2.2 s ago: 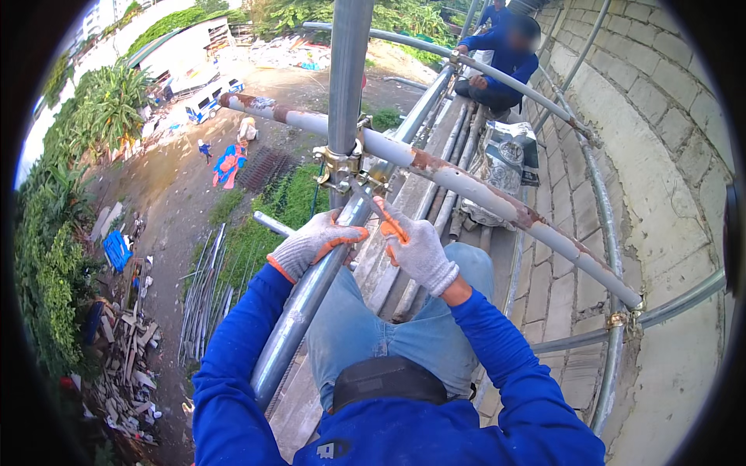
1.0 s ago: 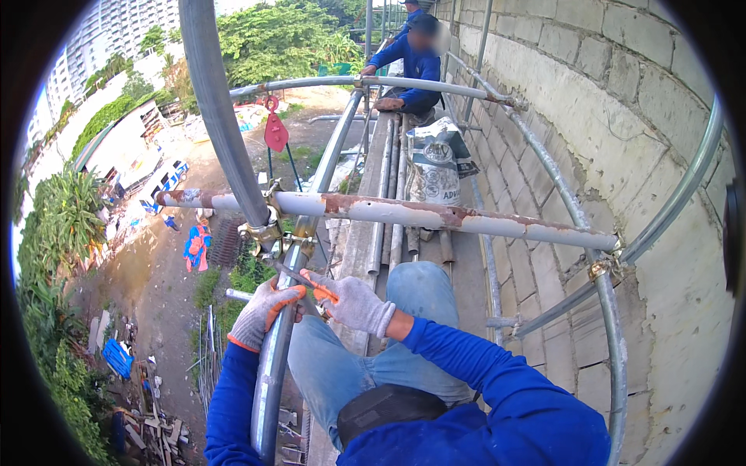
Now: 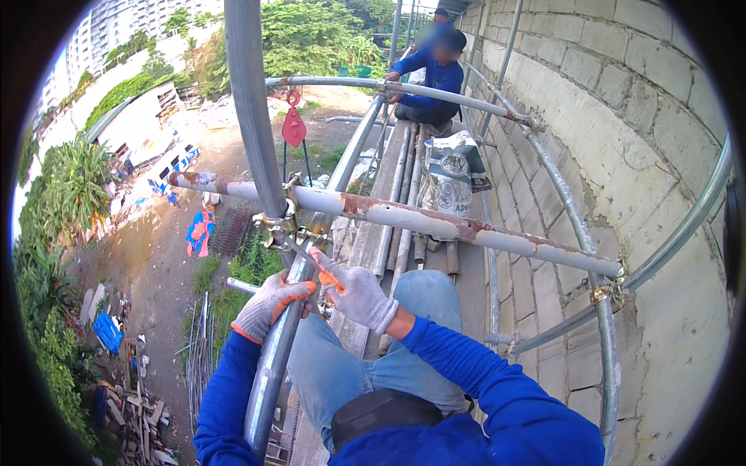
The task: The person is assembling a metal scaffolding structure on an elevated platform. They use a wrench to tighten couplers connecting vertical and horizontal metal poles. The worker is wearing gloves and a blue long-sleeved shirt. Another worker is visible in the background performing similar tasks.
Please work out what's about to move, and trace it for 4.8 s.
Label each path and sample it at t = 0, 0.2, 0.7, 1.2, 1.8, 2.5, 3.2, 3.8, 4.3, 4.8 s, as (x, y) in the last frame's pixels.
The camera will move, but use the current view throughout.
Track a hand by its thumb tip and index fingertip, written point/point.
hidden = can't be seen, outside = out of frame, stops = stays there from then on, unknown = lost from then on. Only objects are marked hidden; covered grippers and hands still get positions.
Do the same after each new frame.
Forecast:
steel combination wrench: (305, 256) (301, 262) (300, 261) (302, 261) (307, 262) (311, 256) (347, 272) (255, 238) (295, 157) (263, 230)
left hand: (314, 285)/(310, 282) (314, 285)/(312, 281) (315, 284)/(311, 279) (315, 285)/(309, 280) (316, 285)/(312, 281) (322, 280)/(318, 276) (315, 283)/(311, 272) (260, 258)/(224, 231) (263, 239)/(243, 217) (268, 238)/(250, 215)
right hand: (329, 288)/(314, 248) (329, 291)/(312, 252) (330, 286)/(311, 249) (328, 289)/(311, 253) (329, 292)/(314, 255) (332, 284)/(318, 252) (359, 297)/(349, 288) (270, 238)/(266, 230) (320, 169)/(314, 151) (298, 233)/(297, 222)

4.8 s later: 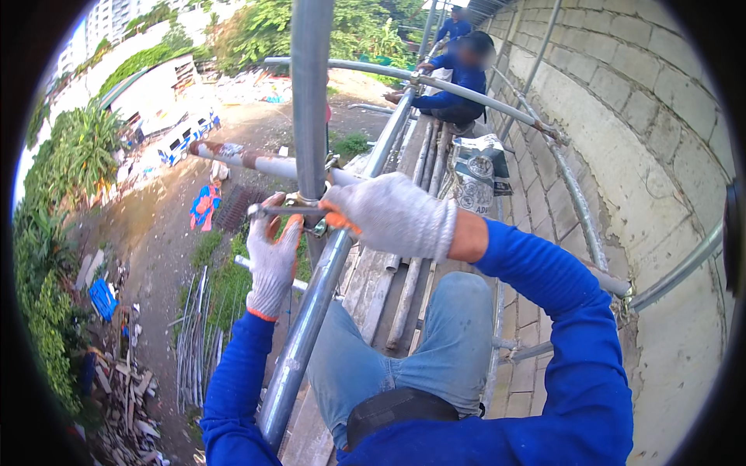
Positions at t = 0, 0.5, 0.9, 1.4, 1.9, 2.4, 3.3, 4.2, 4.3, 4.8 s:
steel combination wrench: (301, 211) (244, 222) (250, 243) (239, 205) (254, 244) (251, 275) (277, 225) (267, 227) (269, 228) (265, 233)
left hand: (297, 220)/(280, 193) (228, 213)/(239, 194) (257, 254)/(253, 235) (244, 214)/(255, 220) (252, 240)/(271, 247) (262, 249)/(267, 259) (279, 230)/(271, 241) (271, 232)/(261, 246) (271, 232)/(262, 247) (269, 238)/(263, 254)
right hand: (340, 218)/(339, 207) (291, 233)/(301, 213) (284, 57)/(329, 30) (268, 45)/(272, 46) (280, 44)/(277, 44) (281, 47)/(282, 38) (280, 44)/(285, 42) (259, 55)/(290, 44) (266, 50)/(291, 43) (276, 53)/(286, 40)

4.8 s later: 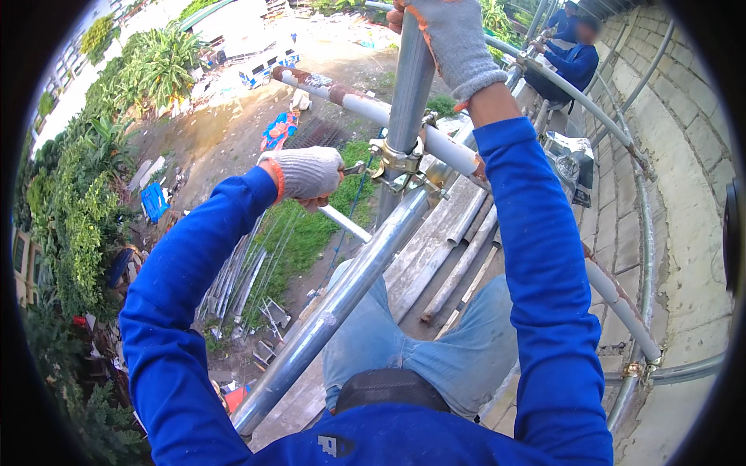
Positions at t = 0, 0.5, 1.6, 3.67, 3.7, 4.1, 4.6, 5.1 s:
steel combination wrench: (338, 172) (367, 194) (456, 235) (428, 228) (429, 229) (433, 221) (436, 223) (431, 248)
left hand: (340, 179)/(330, 194) (379, 168)/(389, 179) (414, 145)/(393, 133) (423, 146)/(401, 129) stops
right hand: outside (386, 24)/(421, 14) (452, 245)/(453, 236) (424, 232)/(415, 239) (422, 234)/(413, 245) (412, 230)/(414, 227) (422, 228)/(429, 224) (421, 239)/(416, 243)

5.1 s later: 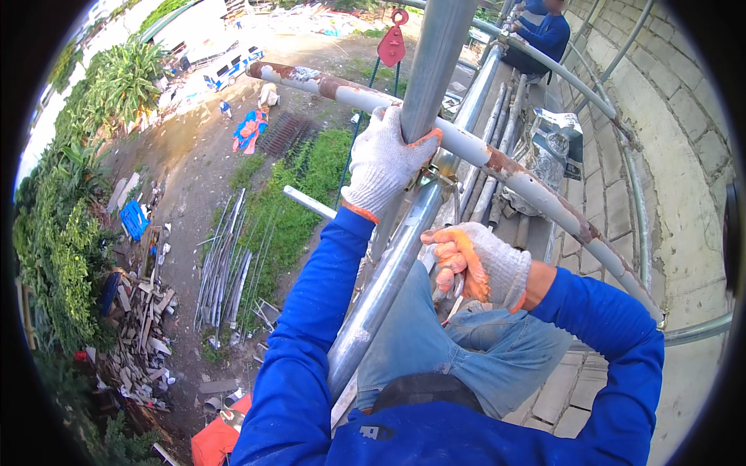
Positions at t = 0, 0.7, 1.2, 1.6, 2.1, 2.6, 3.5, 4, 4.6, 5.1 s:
steel combination wrench: (448, 242) (474, 172) (457, 199) (463, 225) (483, 237) (480, 235) (476, 230) (474, 235) (472, 239) (461, 254)
left hand: (435, 133)/(406, 115) (442, 139)/(411, 112) (432, 134)/(402, 118) (448, 202)/(470, 181) (453, 197)/(463, 191) (458, 195)/(460, 193) (463, 183)/(461, 182) (472, 180)/(475, 169) (456, 195)/(458, 188) (450, 196)/(453, 183)
right hand: (437, 234)/(431, 239) (470, 171)/(471, 164) (454, 219)/(459, 200) (460, 253)/(446, 235) (455, 221)/(475, 228) (454, 182)/(454, 174) (475, 216)/(479, 223) (469, 166)/(471, 158) (474, 239)/(459, 234) (474, 248)/(456, 241)

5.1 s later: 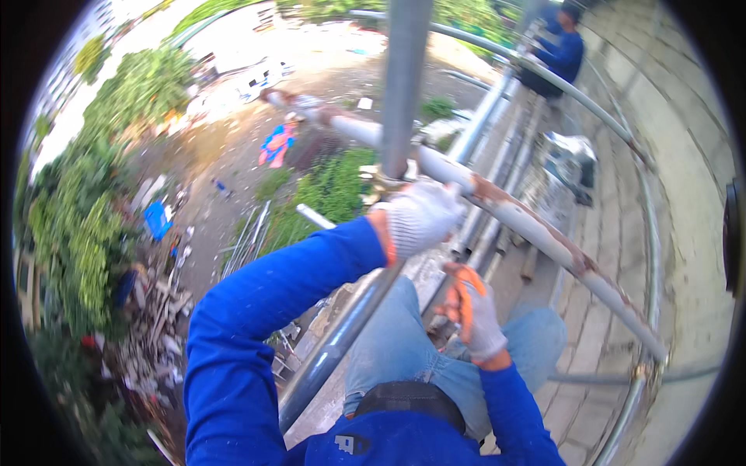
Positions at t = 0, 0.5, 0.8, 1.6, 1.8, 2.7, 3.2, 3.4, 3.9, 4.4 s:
steel combination wrench: (449, 283) (580, 181) (565, 184) (555, 169) (553, 169) (549, 169) (546, 168) (547, 169) (549, 171) (535, 178)
long shiny galvanized scaffold pole: (379, 280) (379, 280) (379, 280) (379, 280) (379, 280) (379, 280) (379, 280) (379, 280) (379, 280) (407, 233)
left hand: (440, 225)/(444, 212) (454, 216)/(452, 213) (445, 216)/(449, 208) (434, 218)/(439, 207) (431, 230)/(436, 212) (435, 224)/(439, 208) (432, 227)/(439, 212) (436, 225)/(435, 207) (428, 262)/(448, 202) (337, 376)/(338, 358)
right hand: (462, 277)/(447, 269) (596, 182)/(590, 168) (571, 193)/(564, 183) (557, 190)/(555, 185) (556, 193)/(556, 187) (553, 196)/(554, 184) (553, 194)/(553, 187) (553, 193)/(552, 186) (557, 198)/(553, 193) (550, 201)/(550, 195)

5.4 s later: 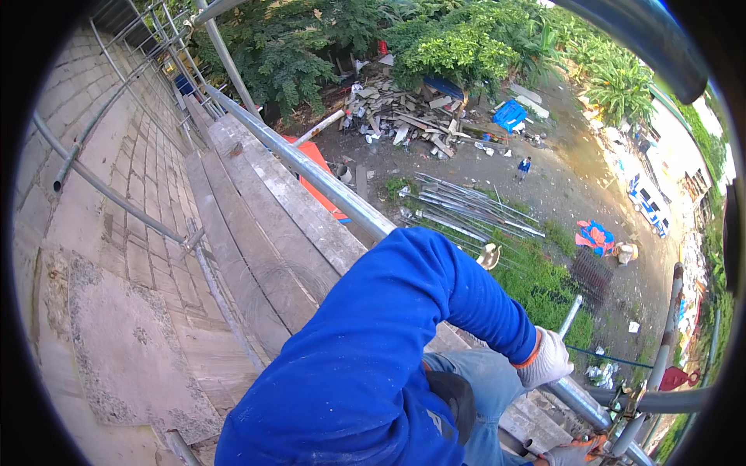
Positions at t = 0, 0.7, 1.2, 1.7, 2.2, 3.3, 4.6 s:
steel combination wrench: (591, 445) (588, 442) (581, 447) (588, 444) (592, 445) outside (608, 455)
long shiny galvanized scaffold pole: (574, 394) (578, 407) (583, 407) (591, 408) (581, 395) (596, 414) (595, 410)
left hand: (539, 379)/(553, 365) (464, 275)/(461, 249) (442, 247)/(442, 240) (441, 242)/(439, 244) (387, 204)/(384, 211) (585, 357)/(591, 364) (580, 391)/(581, 392)
right hand: (598, 439)/(605, 439) (589, 439)/(599, 439) (582, 427)/(588, 430) (587, 425)/(597, 428) (596, 421)/(599, 423) outside (595, 463)/outside

